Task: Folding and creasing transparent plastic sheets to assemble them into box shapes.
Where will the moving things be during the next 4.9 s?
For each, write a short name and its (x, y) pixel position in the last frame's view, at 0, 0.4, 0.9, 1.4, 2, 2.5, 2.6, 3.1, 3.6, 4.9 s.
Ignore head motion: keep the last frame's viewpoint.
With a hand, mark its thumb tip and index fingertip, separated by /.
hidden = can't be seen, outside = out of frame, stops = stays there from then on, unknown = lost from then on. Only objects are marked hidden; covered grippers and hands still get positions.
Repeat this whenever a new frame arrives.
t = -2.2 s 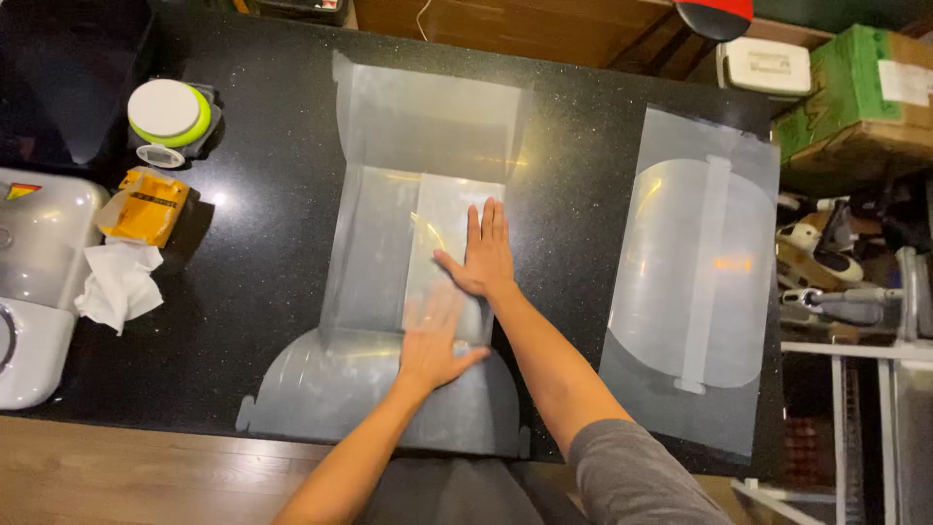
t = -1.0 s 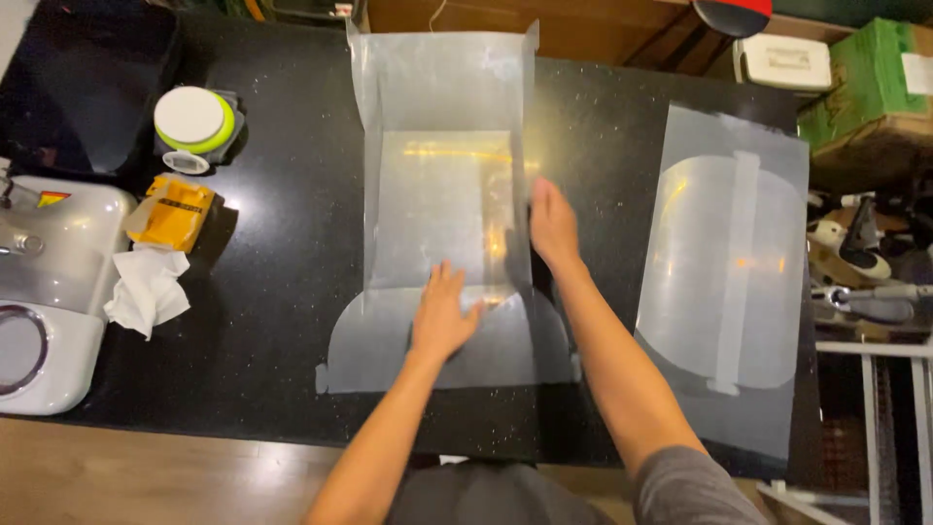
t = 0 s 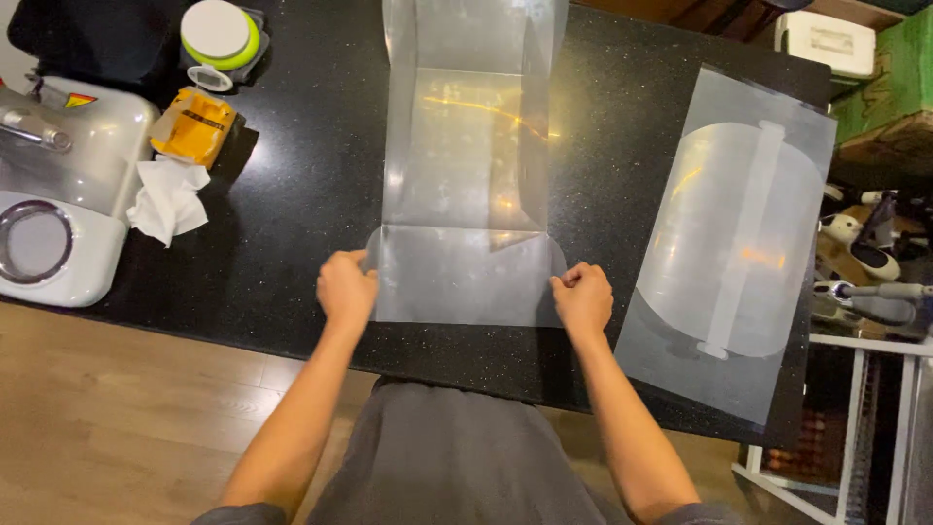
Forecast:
left hand: (375, 274)/(364, 252) (434, 290)/(381, 244) (434, 298)/(383, 241) (350, 286)/(352, 287) (373, 271)/(340, 245) (543, 202)/(539, 197) (555, 210)/(553, 202) (570, 229)/(560, 220) (569, 230)/(559, 221) (543, 228)/(538, 234)
right hand: (547, 282)/(564, 286) (514, 285)/(553, 246) (470, 282)/(529, 243) (562, 297)/(561, 301) (554, 294)/(562, 284) (544, 198)/(536, 190) (561, 206)/(543, 203) (584, 218)/(560, 208) (585, 220)/(560, 210) (559, 228)/(555, 207)

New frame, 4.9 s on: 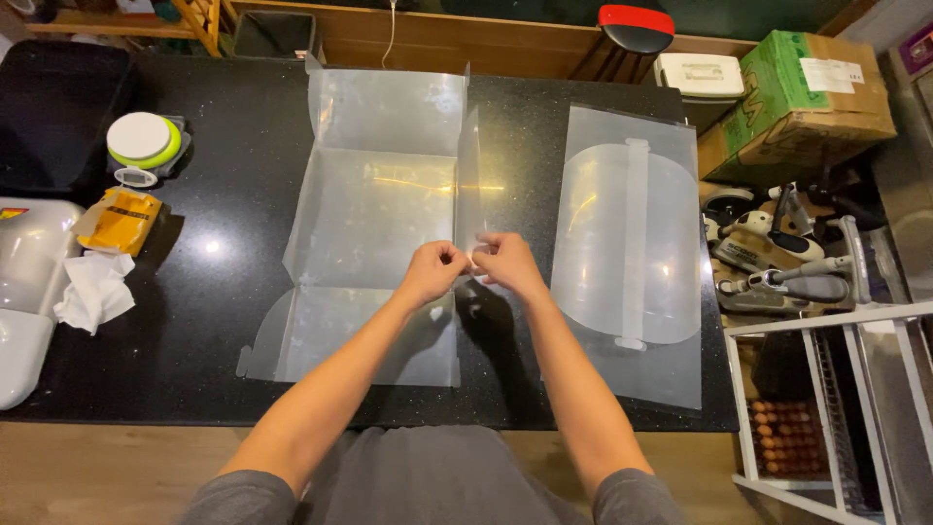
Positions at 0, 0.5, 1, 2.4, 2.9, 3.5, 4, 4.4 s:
clear plastic box blank with flaps: (379, 222) (383, 221) (395, 224) (402, 244) (413, 256) (402, 254) (418, 255) (418, 256)
thin protective plastic film: hidden hidden (466, 261) (463, 226) (461, 247) (468, 245) (474, 233) (473, 234)
left hand: (465, 259)/(462, 265) (470, 256)/(474, 250) (454, 259)/(466, 248) (459, 261)/(453, 218) (464, 219)/(448, 221) (465, 216)/(464, 205) (463, 222)/(472, 218) (457, 227)/(466, 228)
right hand: (474, 255)/(472, 238) (484, 250)/(488, 236) (499, 232)/(502, 209) (522, 246)/(525, 255) (545, 257)/(548, 265) (482, 239)/(476, 222) (526, 163)/(512, 162) (545, 153)/(507, 156)

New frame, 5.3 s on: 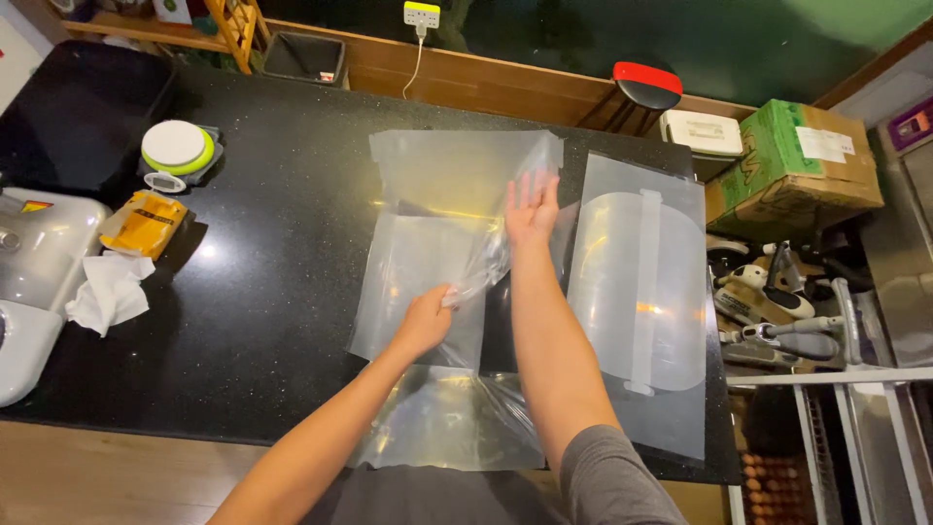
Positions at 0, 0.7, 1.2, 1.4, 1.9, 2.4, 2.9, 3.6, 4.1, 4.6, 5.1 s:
clear plastic box blank with flaps: (445, 292) (448, 290) (454, 293) (453, 291) (452, 294) (444, 295) (443, 314) (444, 327) (445, 330) (430, 315) (439, 302)
thin protective plastic film: (469, 289) (460, 293) (459, 293) (453, 294) (452, 298) (458, 302) (476, 319) (471, 324) (458, 320) (427, 316) (403, 313)
left hand: (443, 304)/(454, 288) (427, 308)/(435, 304) (422, 302)/(427, 310) (426, 291)/(422, 308) (417, 291)/(419, 285) (442, 323)/(446, 278) (477, 226)/(437, 213) (449, 282)/(445, 285) (440, 305)/(433, 307) (352, 255)/(363, 252) (386, 214)/(384, 224)
right hand: (556, 178)/(548, 167) (559, 181)/(566, 175) (567, 205)/(582, 211) (587, 212)/(585, 208) (569, 203)/(575, 189) (525, 201)/(520, 215) (461, 256)/(486, 219) (421, 214)/(421, 184) (412, 198)/(407, 186) (437, 260)/(440, 253) (416, 191)/(408, 211)

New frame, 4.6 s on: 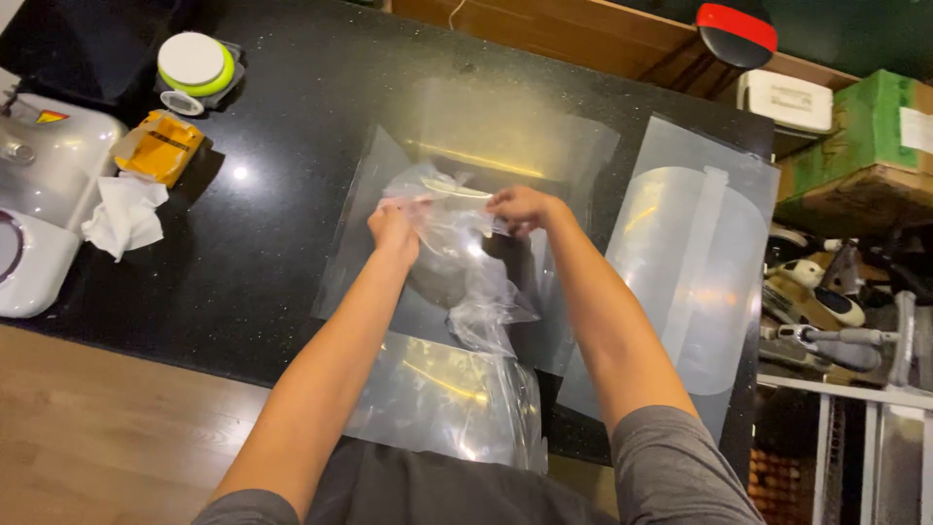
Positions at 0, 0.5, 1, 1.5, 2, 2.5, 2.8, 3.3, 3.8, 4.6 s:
clear plastic box blank with flaps: (466, 270) (479, 258) (471, 195) (455, 166) (441, 268) (436, 267) (436, 264) (431, 258) (432, 256) (441, 272)
thin protective plastic film: (464, 270) (441, 264) (439, 226) (394, 194) (375, 249) (359, 247) (362, 244) (370, 253) (382, 268) (374, 273)
left hand: (397, 196)/(408, 195) (438, 159)/(435, 170) (466, 62)/(470, 67) (453, 43)/(466, 37) (452, 168)/(455, 159) (448, 204)/(452, 188) (441, 207)/(447, 189) (435, 215)/(432, 216) (428, 220)/(424, 199) (370, 193)/(368, 172)
right hand: (483, 214)/(486, 207) (474, 139)/(460, 158) (471, 36)/(451, 43) (475, 147)/(484, 159) (478, 152)/(469, 153) (478, 159)/(467, 158) (479, 157)/(470, 154) (470, 139)/(473, 134) (461, 132)/(471, 142) (401, 178)/(395, 193)

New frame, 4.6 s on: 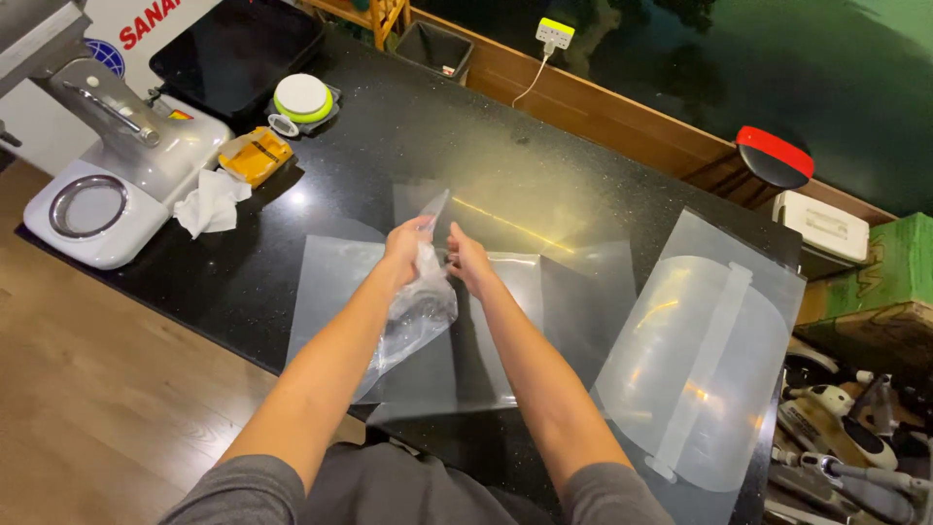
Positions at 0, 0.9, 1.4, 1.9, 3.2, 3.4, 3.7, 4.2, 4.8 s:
clear plastic box blank with flaps: (474, 321) (492, 297) (498, 300) (502, 308) (498, 306) (494, 306) (500, 302) (507, 287) (500, 281)
thin protective plastic film: (411, 309) (353, 318) (400, 328) (394, 336) (387, 325) (386, 322) (387, 322) (373, 314) (290, 375)
left hand: (424, 235)/(426, 216) (330, 273)/(316, 266) (375, 268)/(384, 262) (372, 278)/(378, 283) (370, 271)/(368, 272) (370, 271)/(367, 272) (366, 270)/(356, 265) (345, 249)/(349, 242) (310, 349)/(289, 348)
right hand: (455, 227)/(445, 240) (457, 204)/(450, 230) (384, 234)/(376, 239) (368, 228)/(365, 223) (424, 203)/(415, 199) (428, 198)/(420, 198) (403, 204)/(400, 213) (387, 278)/(389, 266) (369, 315)/(365, 297)

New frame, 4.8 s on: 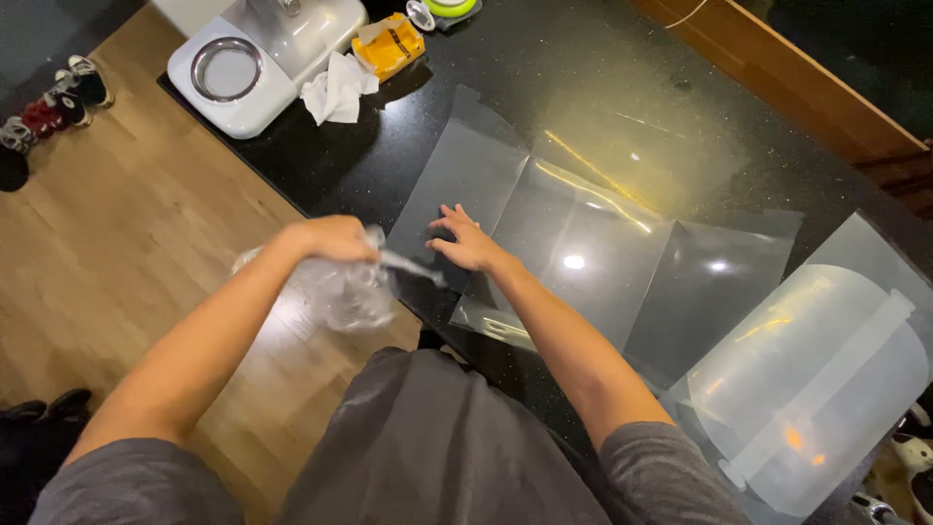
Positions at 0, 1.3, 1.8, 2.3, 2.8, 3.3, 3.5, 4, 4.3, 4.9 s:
clear plastic box blank with flaps: (576, 248) (557, 245) stops
thin protective plastic film: (343, 284) (410, 188) (454, 147) (502, 177) (508, 175) (612, 181) outside outside hidden hidden
left hand: (370, 266)/(349, 260) (396, 157)/(392, 138) (437, 176)/(457, 170) (482, 156)/(490, 131) (527, 169)/(521, 165) (476, 186)/(492, 181) (426, 173)/(435, 175) (399, 177)/(407, 179) (422, 197)/(423, 197) (487, 271)/(491, 264)
right hand: (431, 248)/(429, 228) (405, 208)/(399, 216) (444, 134)/(450, 138) (524, 146)/(512, 148) (557, 156)/(511, 165) (615, 147)/(596, 176) outside outside (598, 200)/(607, 192) (534, 292)/(546, 300)

